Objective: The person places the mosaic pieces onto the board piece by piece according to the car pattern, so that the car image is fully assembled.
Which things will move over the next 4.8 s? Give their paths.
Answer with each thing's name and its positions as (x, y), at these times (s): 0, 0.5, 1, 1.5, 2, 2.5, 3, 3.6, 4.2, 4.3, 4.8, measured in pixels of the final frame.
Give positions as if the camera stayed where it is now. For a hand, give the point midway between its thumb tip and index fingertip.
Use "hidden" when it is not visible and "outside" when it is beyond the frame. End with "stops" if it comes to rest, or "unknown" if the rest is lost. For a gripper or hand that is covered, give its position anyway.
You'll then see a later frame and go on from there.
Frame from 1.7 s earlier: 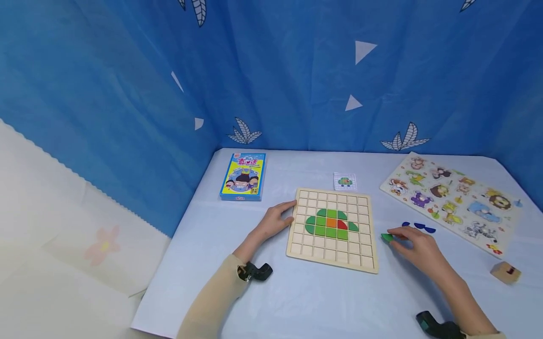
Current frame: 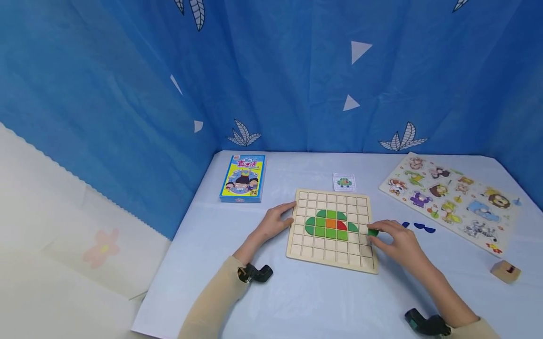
green quarter-circle mosaic piece: (373, 233) (354, 236) stops
blue semicircle mosaic piece: (406, 224) (406, 224) (406, 224) (406, 224) (405, 223) (400, 222) (399, 221) (330, 238) (318, 244) stops
right hand: (371, 236) (351, 239) (353, 238) (387, 222) (406, 225) (405, 224) (402, 223) (332, 240) (317, 248) (316, 248) (348, 235)

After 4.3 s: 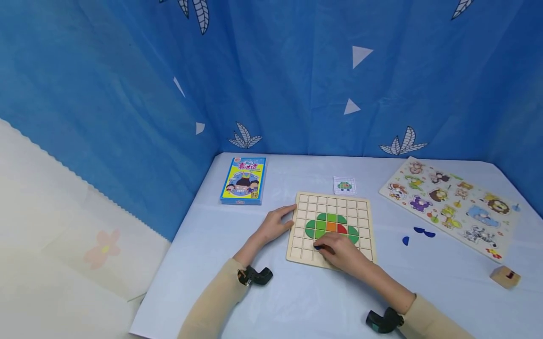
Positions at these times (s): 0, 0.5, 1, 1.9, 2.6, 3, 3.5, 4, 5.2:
blue semicircle mosaic piece: (406, 240) (406, 240) (406, 240) (374, 226) (319, 240) stops
right hand: (317, 251) (348, 238) (413, 245) (374, 227) (316, 244) (315, 244) (338, 234) (419, 227) (421, 229)

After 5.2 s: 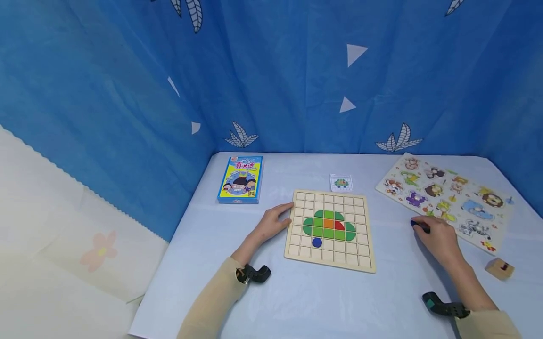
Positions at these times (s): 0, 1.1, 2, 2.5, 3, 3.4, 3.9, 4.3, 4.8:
blue semicircle mosaic piece: (414, 223) (339, 245) stops
blue semicircle mosaic piece: (427, 230) (427, 230) (427, 230) (427, 230) (427, 230) (424, 231) (422, 230) (419, 228) (348, 230)
right hand: (417, 224) (338, 249) (337, 251) (380, 222) (431, 233) (430, 229) (424, 232) (421, 228) (352, 231)

